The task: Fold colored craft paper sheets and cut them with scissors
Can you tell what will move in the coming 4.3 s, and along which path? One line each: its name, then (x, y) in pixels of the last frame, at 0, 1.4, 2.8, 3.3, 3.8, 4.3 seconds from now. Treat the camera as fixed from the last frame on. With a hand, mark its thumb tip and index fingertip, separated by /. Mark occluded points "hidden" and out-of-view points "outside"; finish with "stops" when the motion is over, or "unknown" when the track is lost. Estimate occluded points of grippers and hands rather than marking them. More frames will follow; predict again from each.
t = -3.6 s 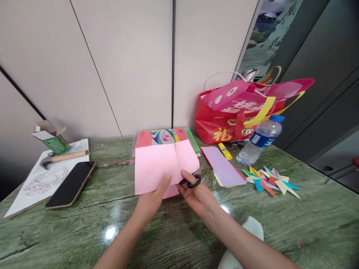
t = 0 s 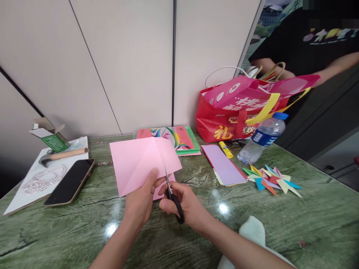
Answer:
left hand: (159, 169)/(153, 161) (159, 169)/(153, 161) (162, 171)/(155, 161) (161, 170)/(155, 162) (162, 172)/(156, 168) (161, 172)/(156, 170)

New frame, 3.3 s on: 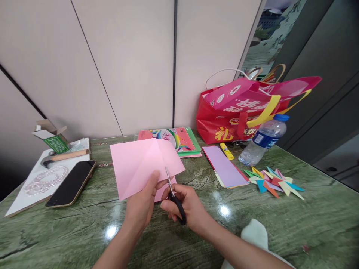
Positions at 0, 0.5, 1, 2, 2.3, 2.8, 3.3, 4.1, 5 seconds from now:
pink paper with diagonal crease: (144, 167) (146, 168) (146, 168) (146, 168) (146, 168) (146, 168) (148, 168) (151, 168) (151, 169)
left hand: (162, 172)/(156, 163) (163, 174)/(157, 170) (162, 174)/(157, 171) (164, 175)/(161, 172) stops
right hand: (160, 203)/(165, 202) (160, 211)/(161, 194) (161, 208)/(162, 194) (161, 204)/(166, 196) (160, 203)/(165, 196) (160, 201)/(166, 197) (161, 201)/(165, 193) (161, 202)/(167, 194) (162, 198)/(166, 194)

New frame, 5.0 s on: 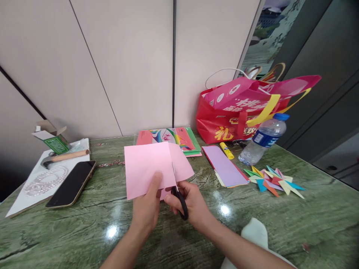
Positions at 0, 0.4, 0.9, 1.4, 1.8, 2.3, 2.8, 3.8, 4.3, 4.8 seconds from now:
black-handled scissors: (178, 194) (179, 193) (179, 192) (181, 185) (191, 173) (186, 173) (194, 169) (187, 191) stops
pink paper with diagonal crease: (151, 169) (151, 169) (151, 168) (145, 163) (140, 163) (148, 164) (167, 166) (159, 169) stops
small pink paper square: hidden hidden hidden (176, 163) (179, 166) (179, 167) (182, 167) (190, 166) stops
left hand: (162, 173)/(157, 167) (162, 173)/(158, 168) (161, 173)/(159, 171) (156, 169)/(154, 161) (151, 170)/(149, 166) (157, 172)/(154, 166) (161, 173)/(162, 165) (156, 173)/(156, 179) stops
right hand: (162, 198)/(167, 194) (163, 195)/(168, 194) (163, 196)/(168, 197) (169, 186)/(172, 190) (186, 175)/(185, 166) (187, 173)/(185, 168) (180, 174)/(185, 169) (171, 192)/(173, 185) (171, 192)/(173, 183) (171, 192)/(176, 183)

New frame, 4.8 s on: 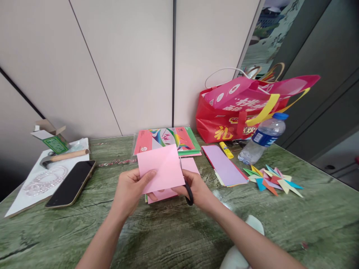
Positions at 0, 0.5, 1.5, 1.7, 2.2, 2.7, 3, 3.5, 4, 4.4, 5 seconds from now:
black-handled scissors: (188, 189) (188, 189) (189, 175) (189, 176) (201, 164) (196, 195) (203, 166) (189, 184) (192, 174) (184, 192) (186, 197)
pink paper with diagonal crease: (161, 168) (162, 168) (130, 196) stops
small pink paper square: (190, 166) (190, 166) (185, 168) (186, 169) (186, 153) (163, 192) (157, 171) (166, 190) (153, 170) (156, 172) (158, 173)
left hand: (158, 173)/(158, 180) (160, 173)/(160, 179) (123, 175)/(118, 172) (126, 171)/(123, 169) (142, 162)/(147, 164) (156, 170)/(162, 170) (152, 170)/(153, 164) (163, 187)/(162, 184) (152, 170)/(151, 178) (153, 171)/(153, 180) (156, 172)/(154, 185)
right hand: (171, 191)/(175, 183) (171, 189)/(175, 184) (192, 175)/(187, 173) (191, 177)/(187, 175) (197, 165)/(197, 157) (183, 195)/(185, 193) (187, 170)/(191, 165) (174, 187)/(179, 173) (178, 177)/(180, 169) (169, 198)/(169, 185) (169, 199)/(167, 184)

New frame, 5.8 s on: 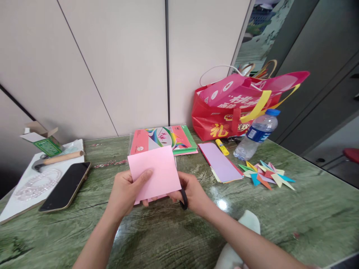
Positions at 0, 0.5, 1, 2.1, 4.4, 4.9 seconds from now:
black-handled scissors: (184, 198) (176, 189) (167, 192) (179, 178) hidden hidden
small pink paper square: (155, 173) (110, 170) hidden (102, 198) stops
folded pink paper sheet: (157, 198) (157, 198) (157, 198) (160, 178) (159, 195) (158, 194)
stack of folded colored papers: (155, 191) (155, 191) (155, 191) (161, 189) (184, 178) (184, 178)
left hand: (154, 173)/(154, 186) (115, 175)/(111, 176) unknown
right hand: (165, 195)/(170, 188) (166, 194)/(168, 183) (172, 194)/(164, 191) (178, 184)/(175, 180) unknown

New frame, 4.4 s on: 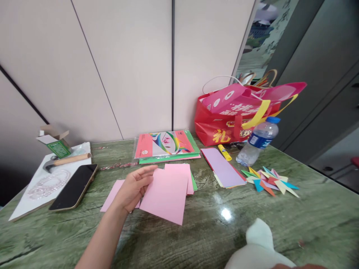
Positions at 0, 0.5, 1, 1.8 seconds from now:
folded pink paper sheet: (167, 194) (166, 193) (161, 203) (174, 160)
left hand: (157, 178)/(157, 167) (157, 179)/(157, 167) (152, 182)/(156, 167) (135, 164)/(157, 155)

